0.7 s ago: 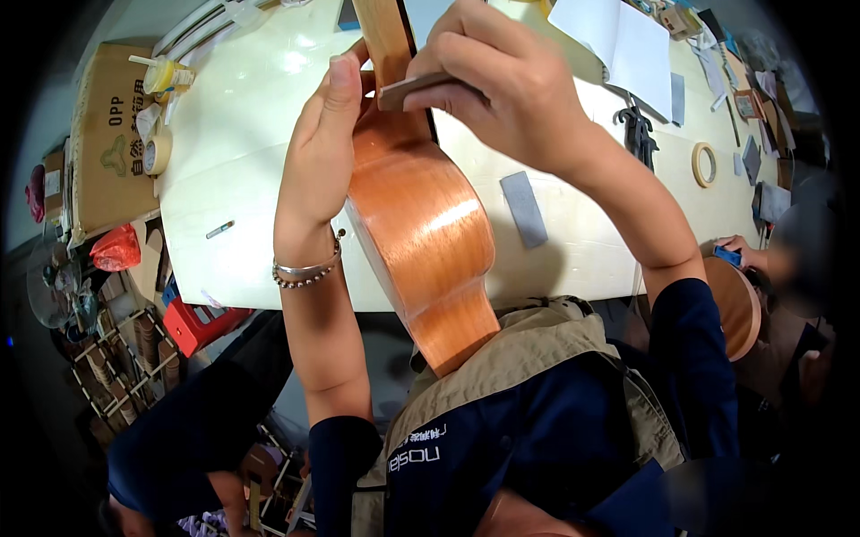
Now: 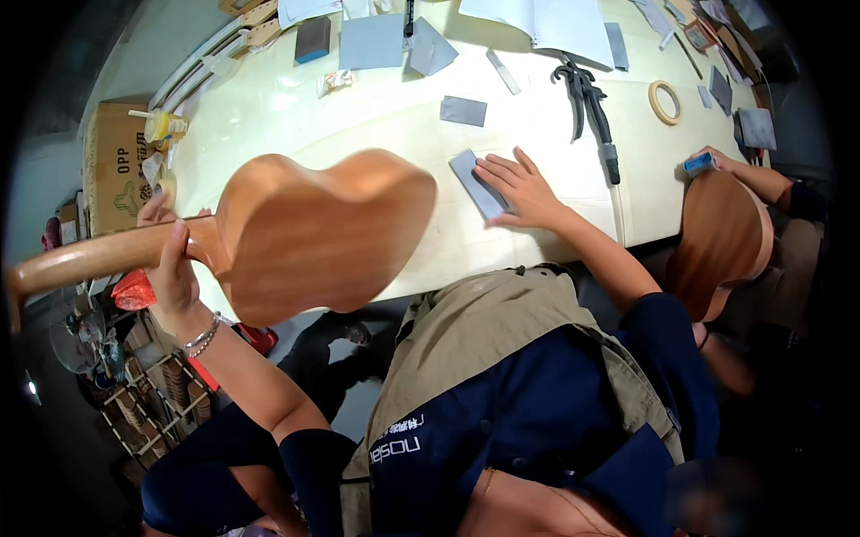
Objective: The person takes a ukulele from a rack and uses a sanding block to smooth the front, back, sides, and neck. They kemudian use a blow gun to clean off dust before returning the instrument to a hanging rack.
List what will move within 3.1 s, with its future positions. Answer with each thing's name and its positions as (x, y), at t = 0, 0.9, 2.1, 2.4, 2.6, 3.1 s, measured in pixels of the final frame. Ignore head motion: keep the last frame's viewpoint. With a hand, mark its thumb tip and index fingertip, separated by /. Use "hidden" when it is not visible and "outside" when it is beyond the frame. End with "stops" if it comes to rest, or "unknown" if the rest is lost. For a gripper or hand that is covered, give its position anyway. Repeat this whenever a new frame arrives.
glossy wooden ukulele: (275, 239) (341, 238) (326, 245) (328, 246) (333, 241) (337, 240)
long gray-blue sandpaper pad: (478, 185) (531, 216) (376, 222) (496, 209) (392, 238) (541, 177)
left hand: (174, 215)/(157, 188) (422, 236)/(425, 221) (346, 259)/(303, 218) stops
right hand: (491, 219)/(480, 171) (539, 255)/(541, 233) (368, 280)/(363, 222) (459, 233)/(468, 201) (380, 267)/(394, 230) (529, 209)/(544, 174)

